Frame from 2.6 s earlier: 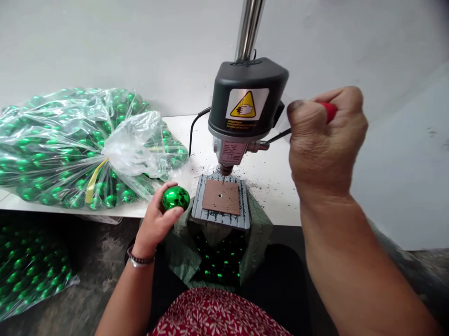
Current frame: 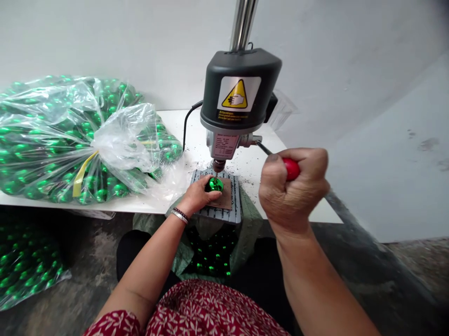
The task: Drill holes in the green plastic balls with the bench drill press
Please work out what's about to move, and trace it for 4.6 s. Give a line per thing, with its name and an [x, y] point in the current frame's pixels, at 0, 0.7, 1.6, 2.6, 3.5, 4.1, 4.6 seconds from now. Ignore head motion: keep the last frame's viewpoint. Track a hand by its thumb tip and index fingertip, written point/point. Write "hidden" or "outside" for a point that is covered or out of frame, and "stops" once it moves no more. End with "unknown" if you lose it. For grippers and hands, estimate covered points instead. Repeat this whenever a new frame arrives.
drill press lever with red knob: [289, 168] [311, 109] [315, 110] [312, 110] [314, 93] stops
left hand: [220, 194]/[215, 177] [218, 205]/[219, 184] [159, 183]/[155, 176] [211, 189]/[206, 177] [215, 190]/[212, 177] [214, 186]/[213, 173] [216, 195]/[216, 178]
right hand: [274, 156]/[276, 163] [291, 97]/[298, 113] [289, 89]/[294, 113] [289, 98]/[301, 112] [285, 84]/[311, 100] [285, 84]/[308, 99] [287, 85]/[301, 101]

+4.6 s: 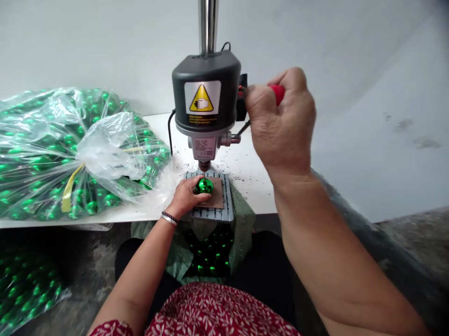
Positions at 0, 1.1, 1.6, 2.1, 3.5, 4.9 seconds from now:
drill press lever with red knob: [276, 94] hidden [268, 171] [259, 185] [275, 128] [275, 84]
shiny green plastic ball: hidden hidden hidden hidden [153, 202] [200, 187]
left hand: [208, 196]/[206, 180] [211, 199]/[208, 181] [211, 199]/[208, 181] [210, 198]/[207, 181] [153, 200]/[152, 183] [206, 191]/[197, 178]

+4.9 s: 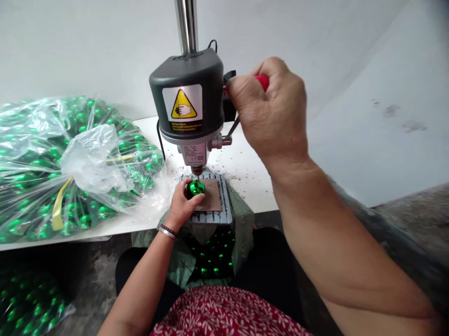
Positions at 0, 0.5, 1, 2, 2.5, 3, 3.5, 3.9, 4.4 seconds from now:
drill press lever with red knob: [260, 83] [262, 83] [261, 83] [264, 106] [261, 151] [256, 169] [259, 163] [266, 93] [267, 95]
shiny green plastic ball: [196, 190] [192, 190] [195, 188] [202, 192] [202, 191] [202, 191] [202, 192] [201, 217] hidden
left hand: [202, 195]/[193, 181] [197, 194]/[190, 178] [197, 191]/[192, 179] [206, 199]/[201, 182] [206, 199]/[202, 182] [206, 199]/[202, 183] [207, 200]/[203, 184] [199, 229]/[200, 206] unknown
right hand: [233, 79]/[252, 95] [232, 79]/[252, 92] [233, 79]/[252, 92] [234, 99]/[249, 110] [240, 143]/[245, 151] [239, 159]/[243, 162] [239, 152]/[245, 157] [238, 93]/[244, 102] [238, 91]/[243, 102]

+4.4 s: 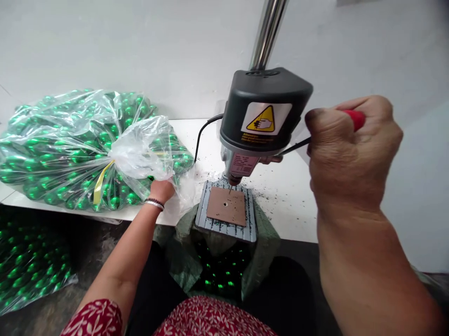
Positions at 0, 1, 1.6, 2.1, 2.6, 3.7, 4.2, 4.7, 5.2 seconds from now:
drill press lever with red knob: [351, 119] [348, 121] [348, 118] [348, 118] [347, 118] [334, 174] [321, 192] [302, 210] [346, 114]
shiny green plastic ball: hidden [199, 210] [218, 198] [223, 198] [223, 200] [226, 201] [227, 200] [227, 201] [228, 221]
right hand: [315, 110]/[314, 122] [314, 105]/[320, 125] [315, 106]/[328, 123] [314, 107]/[330, 122] [311, 107]/[330, 123] [305, 158]/[313, 166] [297, 177]/[301, 182] [286, 190]/[291, 191] [308, 109]/[316, 122]

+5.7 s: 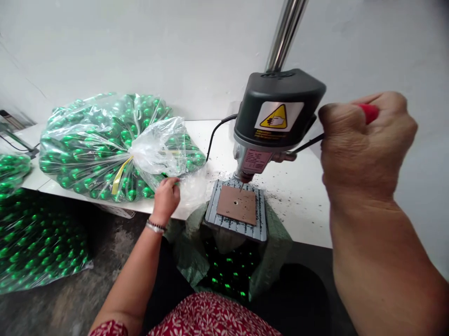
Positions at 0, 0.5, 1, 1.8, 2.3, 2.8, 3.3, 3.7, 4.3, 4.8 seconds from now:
drill press lever with red knob: [365, 114] [372, 110] [367, 111] [368, 110] [367, 128] [349, 173] [335, 190] [316, 206] [368, 131] [368, 131]
shiny green plastic ball: hidden hidden [218, 203] [236, 197] [238, 198] [238, 199] [238, 199] [239, 199] [244, 230] hidden
left hand: [177, 186]/[182, 183] [186, 192]/[186, 178] [224, 209]/[219, 191] [236, 207]/[241, 189] [241, 208]/[242, 189] [240, 209]/[241, 190] [241, 210]/[241, 192] [242, 210]/[241, 191] [219, 232]/[234, 211] [186, 189]/[186, 180]
right hand: [333, 106]/[337, 118] [335, 105]/[355, 118] [329, 104]/[348, 117] [325, 105]/[350, 118] [328, 119]/[348, 131] [319, 159]/[328, 166] [313, 176]/[317, 178] [300, 188]/[306, 190] [329, 124]/[340, 130] [327, 124]/[344, 130]

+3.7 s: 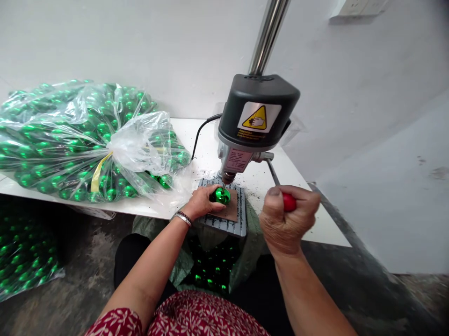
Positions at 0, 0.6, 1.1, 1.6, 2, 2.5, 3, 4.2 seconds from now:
drill press lever with red knob: [287, 202] [329, 134] [330, 134] [329, 135] [327, 133] [325, 132] [326, 132] [303, 188]
shiny green plastic ball: [222, 196] [225, 226] hidden hidden hidden hidden hidden hidden
shiny green plastic ball: hidden hidden hidden [195, 208] [212, 191] [216, 192] [221, 195] [221, 196]
left hand: [224, 207]/[224, 188] [202, 229]/[217, 208] [171, 187]/[171, 178] [193, 210]/[196, 197] [219, 198]/[210, 181] [218, 199]/[216, 181] [220, 204]/[224, 185] [224, 206]/[224, 188]
right hand: [274, 185]/[279, 187] [299, 126]/[308, 133] [298, 127]/[311, 133] [299, 125]/[310, 134] [296, 123]/[309, 133] [293, 121]/[310, 131] [294, 120]/[311, 130] [283, 176]/[288, 179]

